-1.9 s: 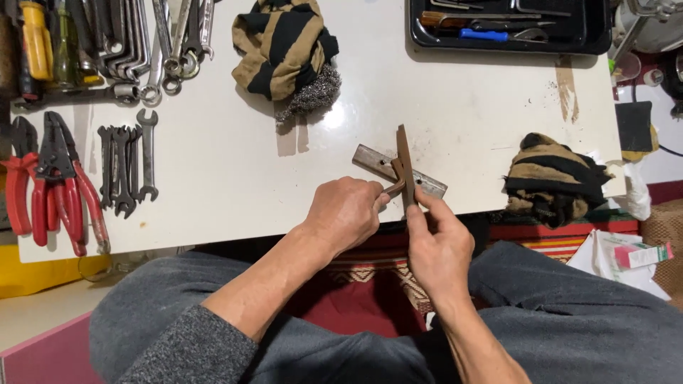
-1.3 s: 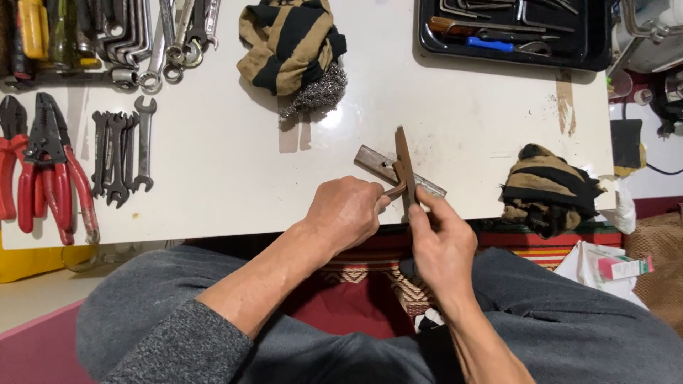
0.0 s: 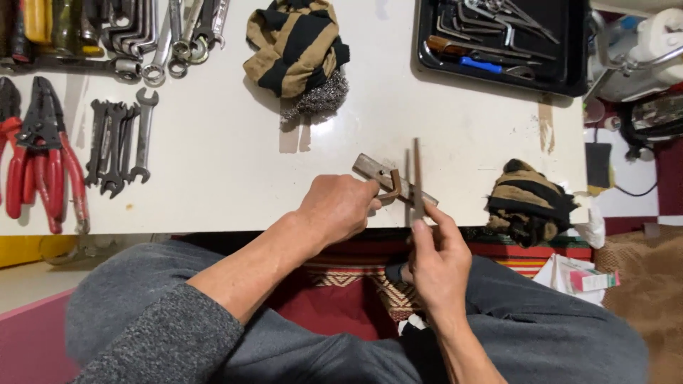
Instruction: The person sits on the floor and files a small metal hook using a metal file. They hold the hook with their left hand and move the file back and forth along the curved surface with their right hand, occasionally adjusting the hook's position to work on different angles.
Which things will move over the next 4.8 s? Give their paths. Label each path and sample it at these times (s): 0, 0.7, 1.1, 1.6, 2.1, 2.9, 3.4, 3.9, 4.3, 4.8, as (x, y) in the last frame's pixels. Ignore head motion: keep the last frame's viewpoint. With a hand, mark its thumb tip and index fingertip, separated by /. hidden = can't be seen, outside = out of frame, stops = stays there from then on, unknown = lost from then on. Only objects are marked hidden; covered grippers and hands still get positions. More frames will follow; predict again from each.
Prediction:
rusty L-shaped metal hook: (391, 194) (376, 193) stops
flat metal file: (417, 183) (389, 211) (390, 206) (390, 182) (389, 194) (389, 193) (393, 189) (391, 188) (390, 179) (394, 185)
left hand: (374, 203)/(364, 199) (355, 195)/(356, 190) (356, 195)/(359, 187) (357, 197)/(361, 187) (358, 196)/(362, 187) (359, 196)/(362, 188) (362, 194)/(362, 191) (359, 193)/(359, 187) (354, 191)/(358, 195) (355, 191)/(358, 196)
right hand: (416, 225)/(420, 203) (395, 257)/(400, 235) (393, 252)/(398, 231) (392, 228)/(399, 207) (388, 240)/(392, 220) (388, 238)/(392, 218) (390, 235)/(395, 217) (390, 234)/(397, 214) (391, 223)/(394, 204) (394, 227)/(399, 210)

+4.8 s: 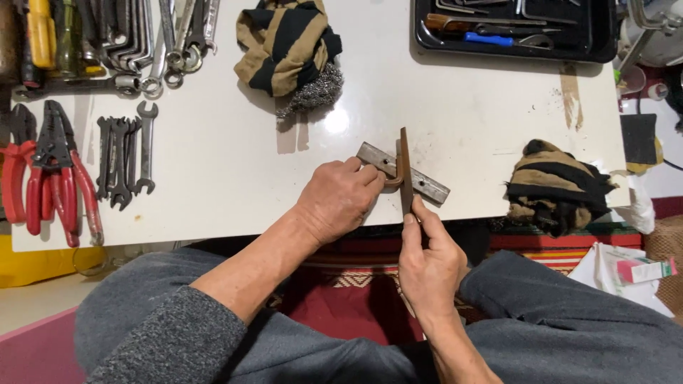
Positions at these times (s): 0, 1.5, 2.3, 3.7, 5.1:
rusty L-shaped metal hook: (393, 182) (386, 183) (386, 163) (380, 168) (378, 157)
flat metal file: (406, 173) (412, 156) (419, 185) (400, 162) (416, 186)
left hand: (365, 183)/(368, 188) (372, 184)/(373, 171) (378, 174)/(384, 169) (366, 173)/(368, 170) (369, 167)/(365, 179)
right hand: (409, 219)/(413, 199) (418, 202)/(424, 179) (420, 237)/(425, 212) (411, 211)/(410, 190) (420, 238)/(424, 215)

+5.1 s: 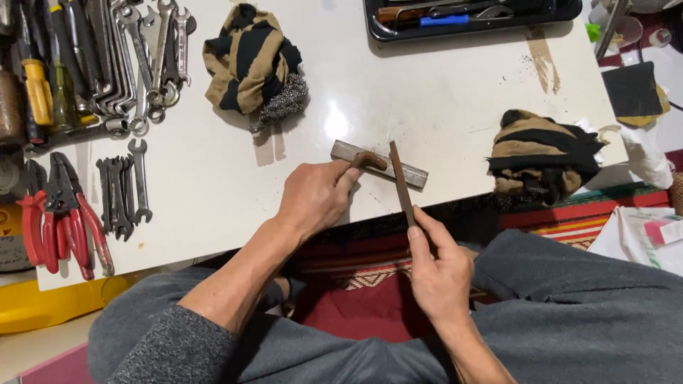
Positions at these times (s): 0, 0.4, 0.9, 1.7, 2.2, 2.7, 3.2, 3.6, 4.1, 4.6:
rusty L-shaped metal hook: (360, 161) (361, 162) (357, 163) (360, 162) (359, 163) (363, 162) (368, 160) (371, 160) (370, 158) (369, 173)
flat metal file: (401, 183) (389, 174) (370, 159) (372, 156) (381, 161) (382, 162) (380, 154) (388, 153) (403, 151) (404, 164)
left hand: (351, 172)/(352, 184) (355, 174)/(350, 190) (350, 170)/(345, 189) (354, 170)/(349, 189) (354, 170)/(349, 189) (354, 169)/(351, 187) (360, 168)/(355, 186) (362, 170)/(358, 187) (362, 168)/(360, 184) (360, 187)/(371, 171)
right hand: (412, 234)/(415, 210) (402, 225)/(405, 203) (387, 202)/(384, 185) (392, 197)/(389, 177) (409, 205)/(406, 179) (416, 197)/(410, 179) (412, 186)/(405, 170) (418, 190)/(413, 173) (433, 190)/(428, 167) (432, 210)/(428, 185)

